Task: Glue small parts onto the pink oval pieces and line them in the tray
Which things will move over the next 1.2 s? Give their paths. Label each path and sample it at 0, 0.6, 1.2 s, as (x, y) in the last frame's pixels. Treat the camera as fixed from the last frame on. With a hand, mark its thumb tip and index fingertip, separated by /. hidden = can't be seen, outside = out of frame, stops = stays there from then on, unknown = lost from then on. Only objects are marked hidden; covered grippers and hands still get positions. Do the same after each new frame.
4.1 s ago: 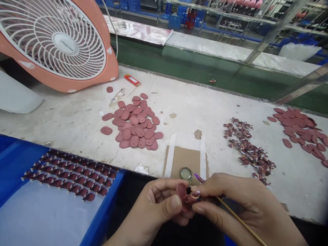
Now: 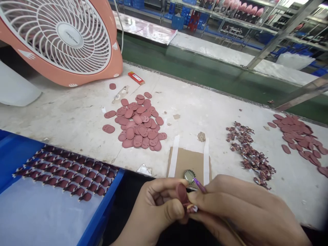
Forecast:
wooden glue stick with purple tip: (227, 223) (232, 229) (250, 204)
small painted figurine: (192, 208) (190, 207) (181, 182)
left hand: (190, 204)/(187, 188) (188, 204)/(188, 188) (173, 181)/(184, 183)
right hand: (196, 208)/(193, 211) (198, 210)/(192, 215) (215, 185)/(207, 176)

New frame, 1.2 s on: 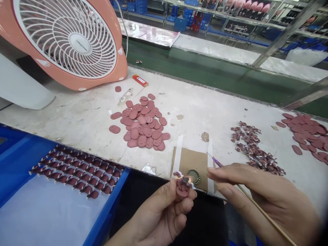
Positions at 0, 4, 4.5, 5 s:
wooden glue stick with purple tip: (254, 203) (207, 192) (226, 193) (249, 195)
pink oval piece: hidden (138, 141) (158, 170) (189, 213)
left hand: (176, 179)/(187, 181) (142, 149)/(148, 143) unknown
right hand: (218, 184)/(210, 174) (198, 180)/(191, 175) unknown

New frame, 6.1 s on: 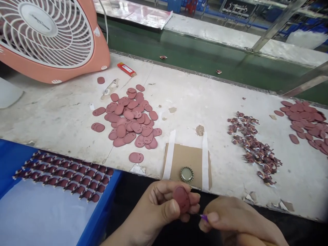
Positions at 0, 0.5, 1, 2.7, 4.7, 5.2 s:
wooden glue stick with purple tip: hidden hidden (253, 199) (251, 208) outside (316, 80)
pink oval piece: (181, 200) (181, 199) (172, 191) (172, 191) hidden hidden
small painted figurine: (163, 57) (163, 57) (163, 57) (163, 57) (163, 57) (263, 51)
left hand: (180, 204)/(188, 191) (181, 205)/(184, 191) (173, 193)/(180, 185) (173, 194)/(179, 185) unknown

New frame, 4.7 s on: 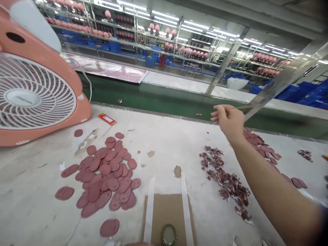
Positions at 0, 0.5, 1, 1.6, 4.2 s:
wooden glue stick with purple tip: (241, 108) (233, 138) (214, 220) outside outside
small painted figurine: (199, 114) (206, 113) (175, 211) outside outside
right hand: (216, 106)/(215, 110) (203, 105)/(203, 107) (175, 216)/(169, 212) outside outside

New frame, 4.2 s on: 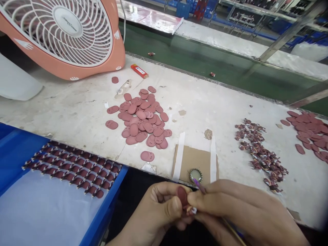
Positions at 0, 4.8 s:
wooden glue stick with purple tip: (223, 220) (211, 207)
pink oval piece: (148, 156) (185, 191)
left hand: (186, 200)/(191, 203) (184, 193)/(188, 181)
right hand: (196, 212)/(190, 210) (202, 198)/(195, 194)

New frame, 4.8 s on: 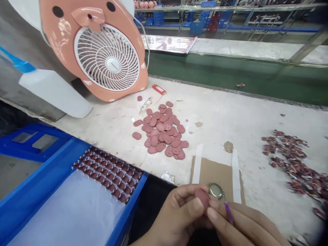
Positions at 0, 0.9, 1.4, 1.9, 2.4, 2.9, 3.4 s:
wooden glue stick with purple tip: (232, 223) (311, 234) (307, 232) (303, 230) (305, 232) (305, 230) (306, 228)
pink oval piece: (202, 200) (202, 199) (215, 213) (204, 202) (206, 204) (211, 210) (205, 202)
left hand: (202, 202)/(205, 192) (207, 200)/(206, 189) (222, 220)/(217, 200) (208, 205)/(208, 191) (211, 205)/(210, 192) (218, 214)/(214, 198) (212, 204)/(210, 192)
right hand: (222, 213)/(213, 205) (261, 211)/(239, 203) unknown

